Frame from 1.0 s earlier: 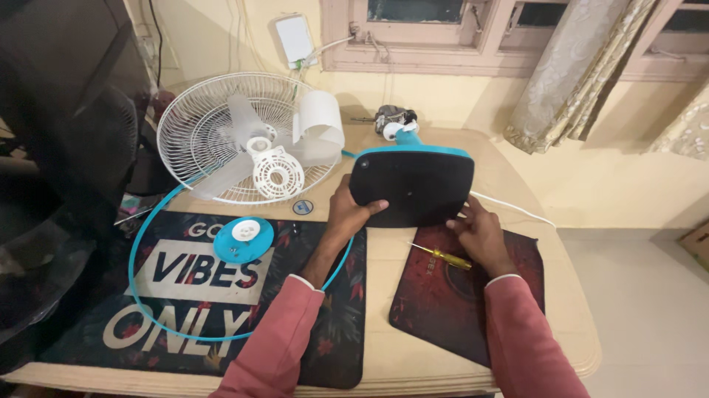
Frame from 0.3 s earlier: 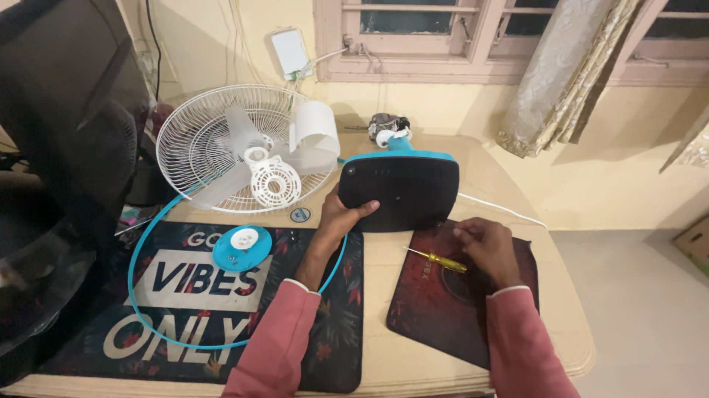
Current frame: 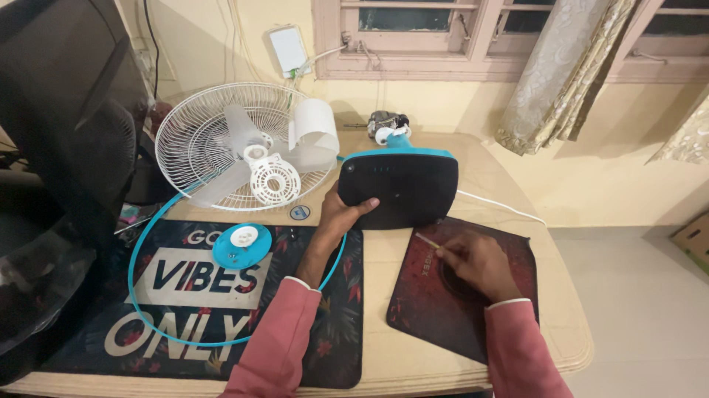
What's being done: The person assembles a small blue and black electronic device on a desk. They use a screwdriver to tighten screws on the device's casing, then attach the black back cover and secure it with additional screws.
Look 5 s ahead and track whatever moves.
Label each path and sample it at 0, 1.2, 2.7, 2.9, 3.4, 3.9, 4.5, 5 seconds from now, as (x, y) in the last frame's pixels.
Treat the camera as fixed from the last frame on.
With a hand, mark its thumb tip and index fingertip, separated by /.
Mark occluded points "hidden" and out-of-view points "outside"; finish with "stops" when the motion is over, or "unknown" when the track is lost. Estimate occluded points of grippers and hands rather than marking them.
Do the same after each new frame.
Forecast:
yellow-handled screwdriver: (442, 250) (452, 241) (452, 240) (447, 237) stops
right hand: (439, 252)/(448, 248) (451, 248)/(462, 245) (458, 232)/(464, 233) (446, 236)/(460, 236) (450, 231)/(452, 240) (440, 237)/(456, 242) (438, 236)/(451, 238) (437, 232)/(456, 234)

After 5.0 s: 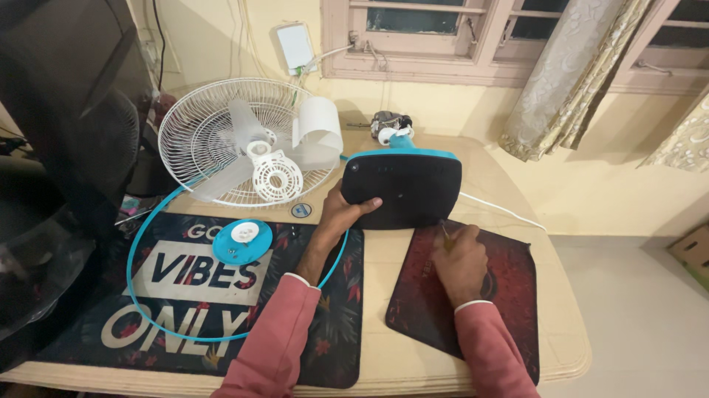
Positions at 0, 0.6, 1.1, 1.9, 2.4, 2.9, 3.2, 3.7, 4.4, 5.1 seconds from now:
blue and black fan base: (401, 189) (402, 190) (401, 190) (401, 189) (402, 188) (395, 186) (392, 177) (386, 177) stops
yellow-handled screwdriver: (446, 237) (446, 237) (448, 237) (451, 235) (465, 232) hidden hidden hidden (440, 235) (439, 234)
left hand: (379, 202)/(367, 181) (379, 204)/(366, 184) (381, 203)/(368, 183) (379, 204)/(370, 183) (372, 193)/(341, 183) (401, 217)/(407, 222) (398, 200)/(404, 201) (409, 203)/(401, 193) (419, 207)/(395, 198) (417, 207)/(393, 197)
right hand: (439, 235)/(458, 238) (448, 234)/(450, 239) (441, 242)/(454, 241) (456, 227)/(456, 235) (457, 233)/(460, 234) (446, 188)/(439, 192) (442, 186)/(433, 192) (454, 214)/(448, 215) (441, 234)/(444, 234) (438, 232)/(442, 233)

